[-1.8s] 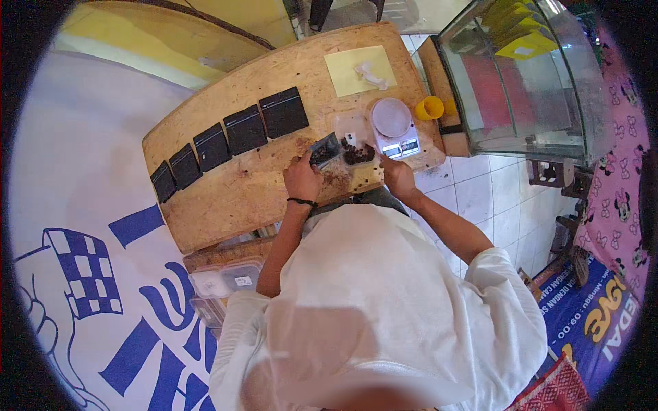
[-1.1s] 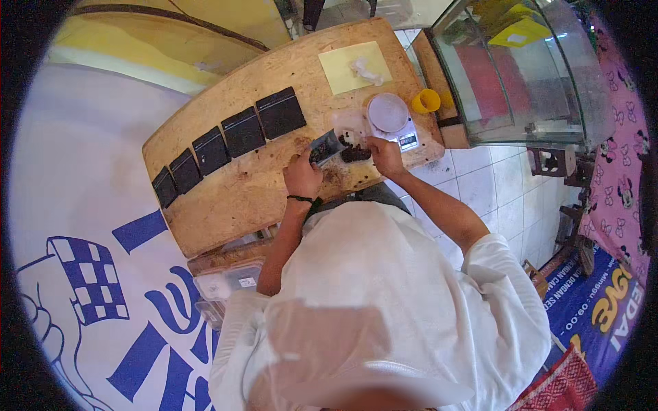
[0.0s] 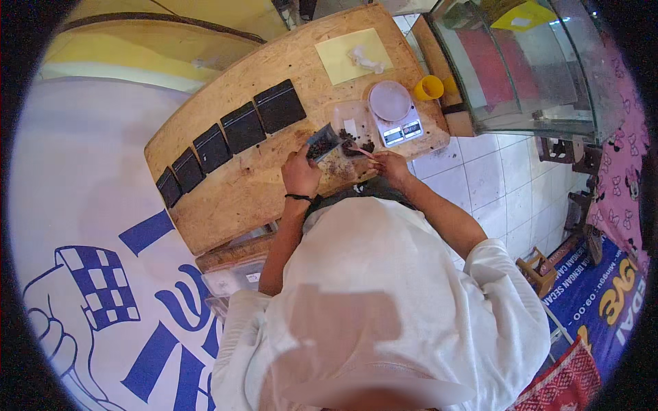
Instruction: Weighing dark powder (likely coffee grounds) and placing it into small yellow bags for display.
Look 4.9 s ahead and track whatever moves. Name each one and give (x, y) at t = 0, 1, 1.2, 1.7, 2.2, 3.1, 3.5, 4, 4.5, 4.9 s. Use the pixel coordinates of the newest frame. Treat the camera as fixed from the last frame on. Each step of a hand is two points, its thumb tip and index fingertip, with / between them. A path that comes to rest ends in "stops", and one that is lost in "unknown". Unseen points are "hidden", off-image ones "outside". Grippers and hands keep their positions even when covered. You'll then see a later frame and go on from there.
pink plastic spoon: (361, 151) (347, 136) (368, 114) (360, 144) (369, 152) (373, 127) (343, 133) (354, 121) (369, 144) (375, 157)
right hand: (376, 156)/(374, 155) (370, 149)/(363, 142) (385, 132)/(380, 124) (381, 163)/(371, 153) (386, 165)/(381, 160) (395, 140)/(390, 137) (372, 149)/(359, 141) (370, 136)/(364, 130) (390, 162)/(381, 154) (392, 166)/(387, 160)

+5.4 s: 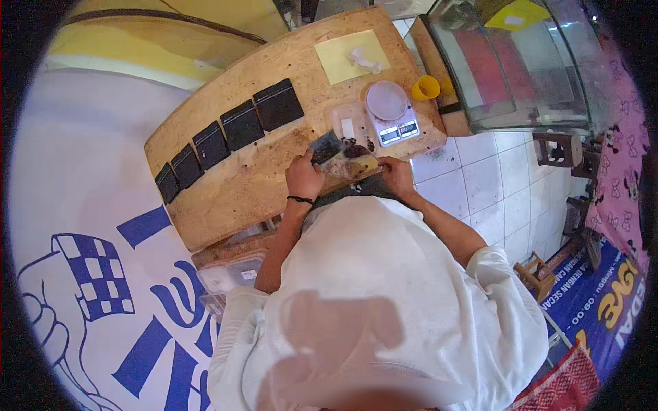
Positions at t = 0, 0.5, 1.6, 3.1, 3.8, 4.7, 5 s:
pink plastic spoon: (368, 167) (358, 157) (354, 124) (359, 122) (355, 146) (346, 137) (360, 117)
right hand: (386, 169)/(382, 164) (375, 164)/(372, 162) (376, 144)/(371, 139) (375, 136)/(371, 134) (369, 157)/(365, 154) (373, 151)/(367, 147) (384, 140)/(378, 135)

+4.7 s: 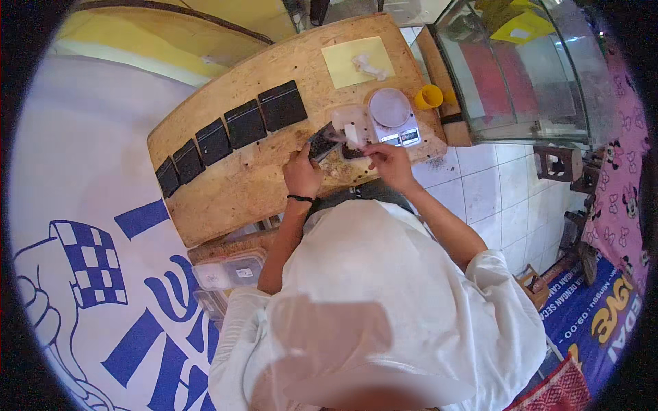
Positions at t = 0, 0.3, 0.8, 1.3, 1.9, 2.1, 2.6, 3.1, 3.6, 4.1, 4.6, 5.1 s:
pink plastic spoon: (347, 142) (362, 123) (356, 142) (378, 153) (361, 161) (361, 157) (371, 143) (344, 140) (358, 135) (374, 149) (362, 151) (366, 142)
right hand: (373, 157)/(367, 153) (384, 146)/(379, 141) (374, 156)/(368, 148) (391, 164)/(389, 160) (374, 162)/(373, 163) (373, 157)/(372, 160) (390, 148)/(389, 150) (368, 150)/(361, 144) (375, 152)/(369, 146) (389, 166)/(384, 158) (378, 168)/(373, 161) (381, 157)/(376, 151)

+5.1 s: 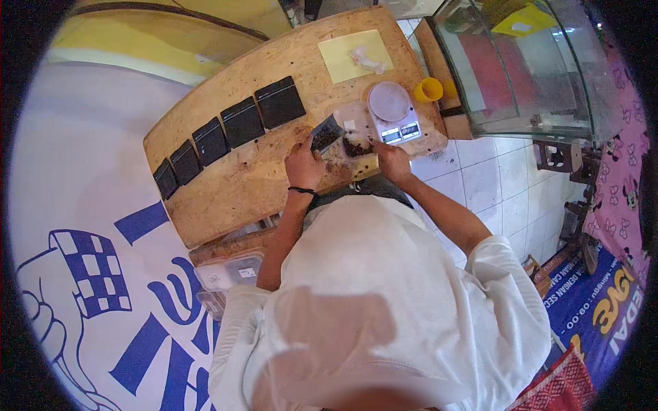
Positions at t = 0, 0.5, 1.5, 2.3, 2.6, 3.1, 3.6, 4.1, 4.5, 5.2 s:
open yellow pouch with silver lining: (327, 134) (329, 133) (328, 154) (315, 141) (320, 137) (319, 135) (328, 133) stops
pink plastic spoon: (366, 137) (363, 146) (371, 152) (374, 148) (365, 129) (364, 118) (356, 142) (369, 153) (365, 143) (374, 150)
left hand: (315, 153)/(310, 136) (316, 153)/(310, 134) (311, 168)/(310, 155) (304, 160)/(301, 145) (309, 155)/(305, 139) (307, 155)/(302, 137) (314, 151)/(311, 134) stops
right hand: (382, 152)/(376, 146) (380, 164)/(374, 156) (384, 158)/(382, 157) (388, 149)/(384, 148) (390, 135)/(385, 135) (386, 135)/(380, 128) (374, 158)/(370, 152) (388, 165)/(381, 159) (385, 160)/(378, 152) (387, 165)/(385, 161)

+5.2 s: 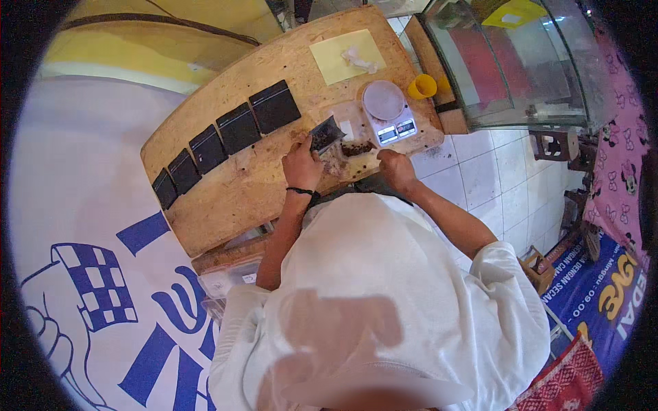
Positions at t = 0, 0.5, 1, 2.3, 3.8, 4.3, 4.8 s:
pink plastic spoon: (371, 150) (366, 151) (366, 154) (361, 129) (364, 146) (367, 154) (360, 156)
left hand: (313, 153)/(308, 135) (312, 154)/(308, 136) (307, 161)/(306, 146) (305, 159)/(302, 143) (311, 155)/(306, 138) (312, 160)/(310, 145) (309, 161)/(307, 149)
right hand: (384, 164)/(382, 160) (379, 158)/(376, 154) (380, 149)/(377, 151) (389, 133)/(388, 131) (384, 155)/(378, 149) (383, 157)/(380, 153) (376, 154)/(373, 154)

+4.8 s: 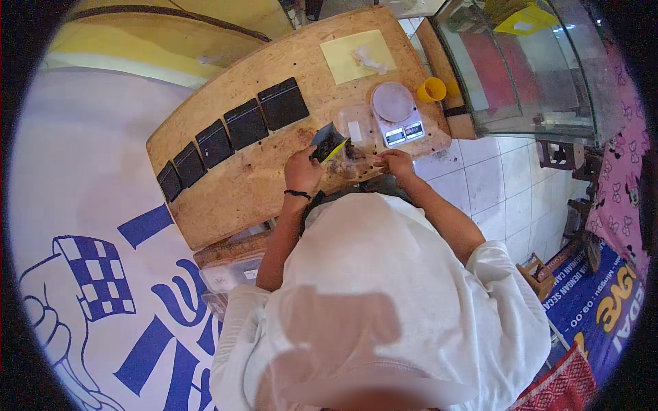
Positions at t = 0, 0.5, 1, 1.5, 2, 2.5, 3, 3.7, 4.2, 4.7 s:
pink plastic spoon: (366, 156) (373, 146) (348, 137) (362, 135) (368, 151) (375, 156) (367, 153) (377, 132) (359, 125) (362, 145)
left hand: (315, 160)/(314, 148) (313, 158)/(311, 143) (316, 156)/(313, 139) (318, 155)/(316, 136) (320, 153)/(319, 134) (321, 156)/(319, 138) (318, 160)/(317, 142) (314, 156)/(312, 141) (315, 156)/(312, 141) (320, 152)/(318, 136)
right hand: (383, 155)/(380, 155) (395, 147)/(395, 146) (377, 145)/(372, 143) (379, 147)/(375, 141) (388, 163)/(381, 158) (389, 158)/(387, 154) (382, 154)/(379, 153) (404, 138)/(401, 136) (383, 139)/(378, 133) (378, 158)/(371, 150)

